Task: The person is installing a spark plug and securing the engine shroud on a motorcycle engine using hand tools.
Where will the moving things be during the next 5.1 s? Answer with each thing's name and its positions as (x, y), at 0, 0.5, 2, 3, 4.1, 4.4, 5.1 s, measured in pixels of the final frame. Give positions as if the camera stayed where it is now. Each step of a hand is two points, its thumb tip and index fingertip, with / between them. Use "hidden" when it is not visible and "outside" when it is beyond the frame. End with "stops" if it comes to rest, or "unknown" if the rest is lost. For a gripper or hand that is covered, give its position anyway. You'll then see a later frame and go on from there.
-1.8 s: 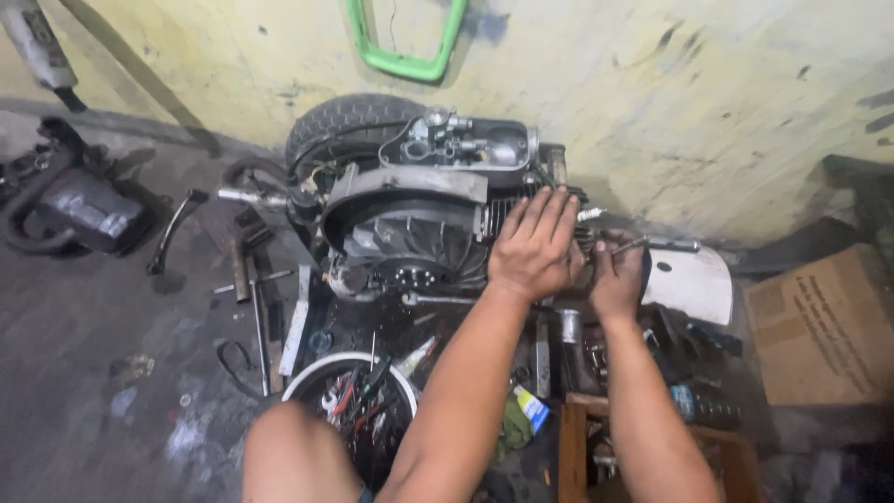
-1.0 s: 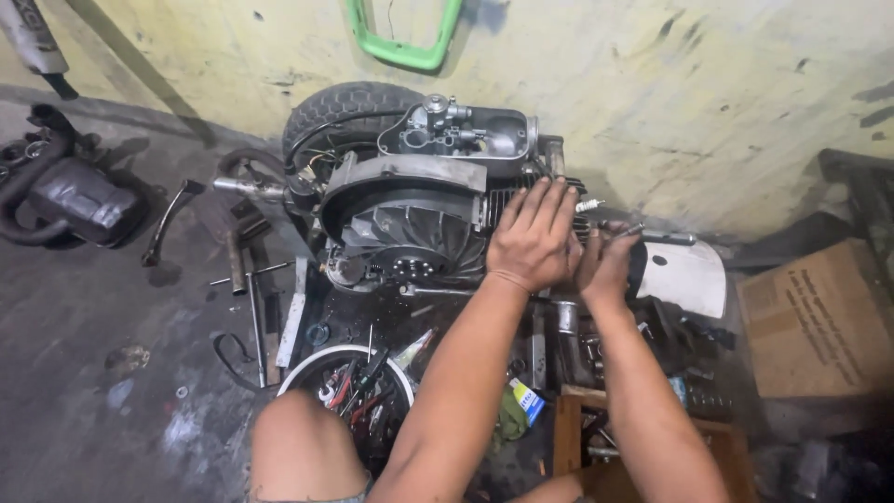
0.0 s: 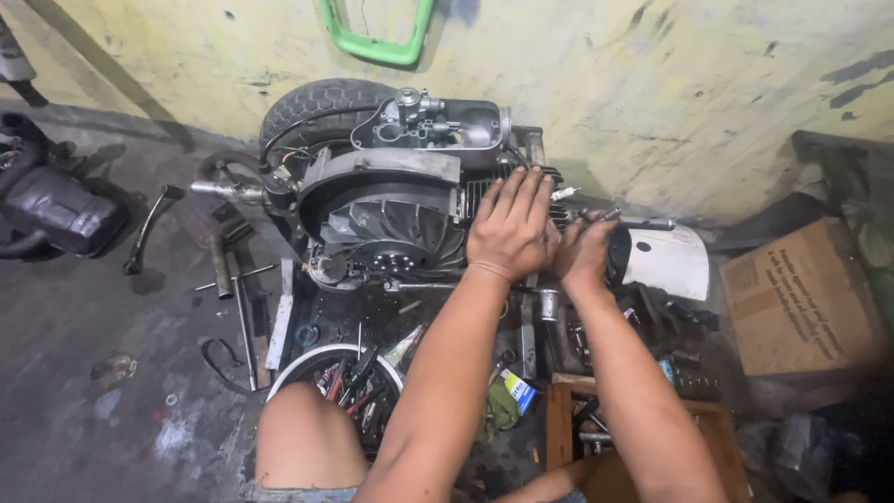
Y-shaped socket wrench: (594, 224) (591, 223) (585, 218) (583, 232) (584, 229) (585, 226) (609, 179)
right hand: (573, 213)/(605, 209) (572, 216)/(599, 212) (568, 219)/(601, 208) (573, 220)/(590, 217) (579, 200)/(597, 211) (583, 215)/(590, 215) (607, 158)/(624, 159)

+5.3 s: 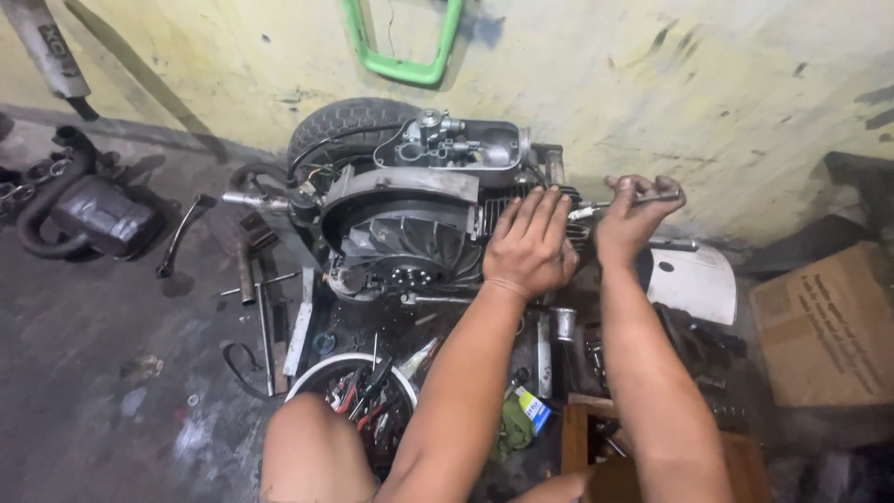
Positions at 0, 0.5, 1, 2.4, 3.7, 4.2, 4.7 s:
Y-shaped socket wrench: (629, 203) (631, 203) (625, 206) (626, 204) (616, 235) (618, 243) (616, 249)
left hand: (566, 242)/(567, 197) (565, 242)/(566, 195) (565, 242)/(565, 197) (580, 251)/(567, 195) stops
right hand: (626, 180)/(657, 179) (654, 186)/(663, 188) (623, 192)/(643, 193) (626, 191)/(641, 192) (620, 221)/(627, 221) (631, 235)/(636, 239) (621, 240)/(631, 240)

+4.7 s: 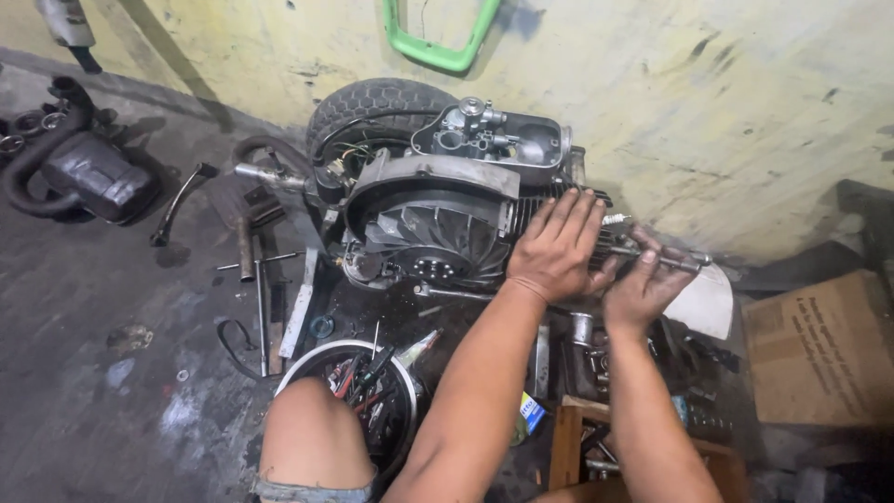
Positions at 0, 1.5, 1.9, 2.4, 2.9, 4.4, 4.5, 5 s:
Y-shaped socket wrench: (648, 257) (659, 237) (661, 240) (660, 241) (695, 262) (684, 226) stops
black spark plug cable with cap: (422, 113) (422, 113) (422, 113) (422, 113) (422, 113) (442, 109) (438, 114) (523, 92)
left hand: (617, 258)/(600, 203) (612, 242)/(609, 192) (612, 245)/(610, 194) (612, 248)/(611, 197) (621, 256)/(609, 197) (608, 251)/(617, 211) (610, 244)/(615, 207) (608, 252)/(623, 220)
right hand: (655, 248)/(666, 250) (651, 233)/(681, 230) (649, 235)/(683, 231) (649, 232)/(678, 230) (688, 264)/(705, 261) (544, 173)/(547, 149) (561, 194)/(546, 149) (633, 166)/(639, 150)

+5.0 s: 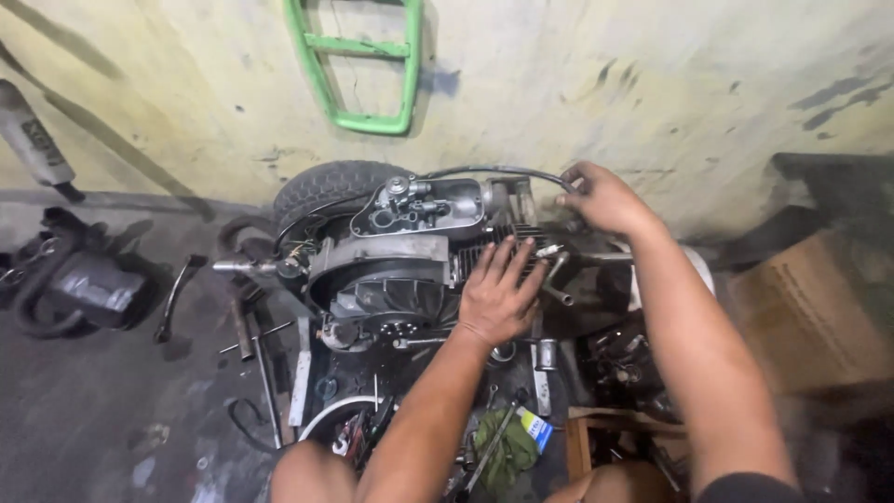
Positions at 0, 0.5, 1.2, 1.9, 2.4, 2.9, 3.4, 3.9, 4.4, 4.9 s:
black spark plug cable with cap: (436, 173) (434, 160) (418, 172) (419, 172) (421, 177) (411, 179) (403, 182) (393, 152) (390, 150) (383, 148)
right hand: (559, 202)/(563, 184) (551, 214)/(564, 182) (544, 223)/(557, 206) (542, 217)/(551, 212) (530, 201)/(542, 216) (532, 190)/(532, 195) (510, 183)/(523, 189) (523, 190)/(535, 190) (518, 199)/(538, 205) (522, 201)/(542, 215)

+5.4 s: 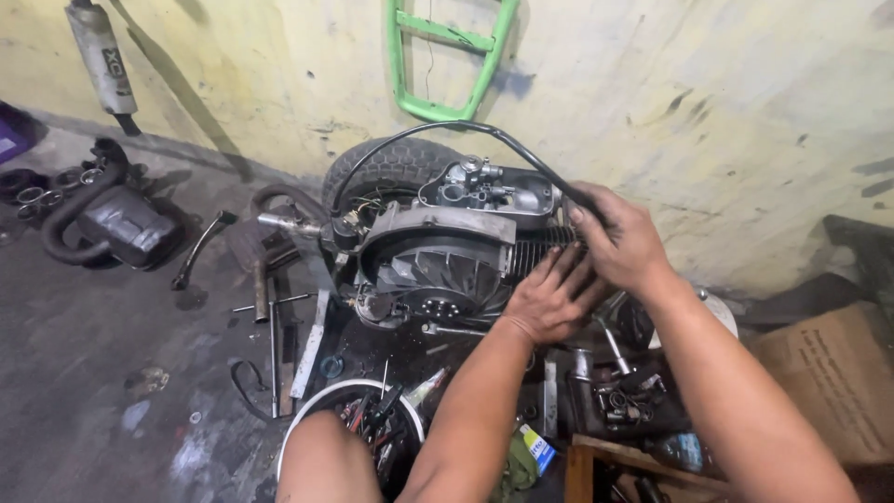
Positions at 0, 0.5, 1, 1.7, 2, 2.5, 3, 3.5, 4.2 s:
Y-shaped socket wrench: (603, 330) (603, 330) (603, 330) (603, 330) (603, 330) (603, 305) (484, 322) (433, 324) (409, 328)
black spark plug cable with cap: (454, 124) (416, 145) (416, 148) (461, 151) (455, 208) (445, 179) stops
left hand: (593, 303)/(605, 281) (590, 302)/(601, 289) (595, 302)/(606, 278) (589, 300)/(609, 273) (591, 306)/(604, 262) (590, 315)/(599, 282) (459, 334)/(482, 304) (434, 314)/(448, 280) (394, 319)/(419, 282)
right hand: (573, 206)/(564, 184) (520, 217)/(501, 199) (539, 209)/(516, 191) (611, 251)/(604, 231) (620, 288)/(614, 261) (593, 322)/(609, 298) (493, 355)/(505, 309) (474, 331)/(508, 272) (453, 331)/(508, 280)

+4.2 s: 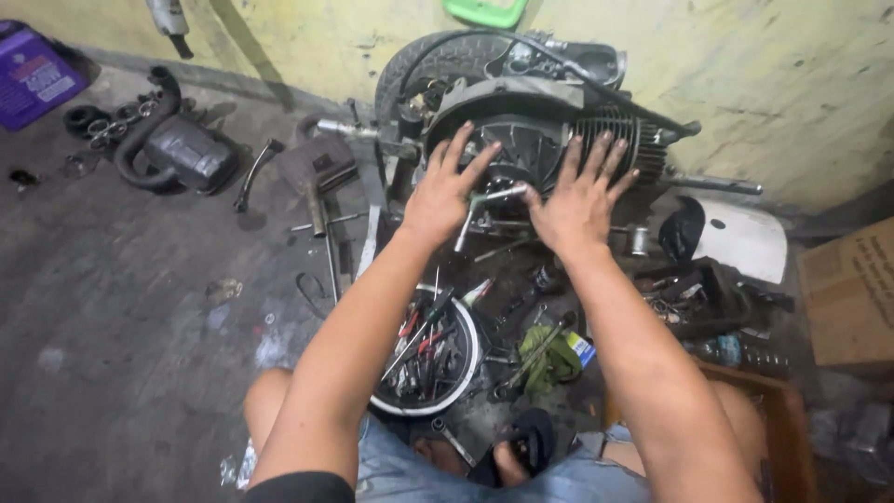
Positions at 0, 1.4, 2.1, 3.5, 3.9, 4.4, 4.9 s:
Y-shaped socket wrench: (476, 204) (432, 323) (465, 235) (462, 227) (465, 221) stops
left hand: (468, 186)/(495, 143) (430, 332)/(432, 337) (472, 224)/(473, 223) (474, 209)/(472, 216) stops
right hand: (523, 196)/(577, 143) (450, 333)/(451, 335) (474, 163)/(473, 130) (464, 167)/(477, 118) (467, 162)/(485, 115) stops

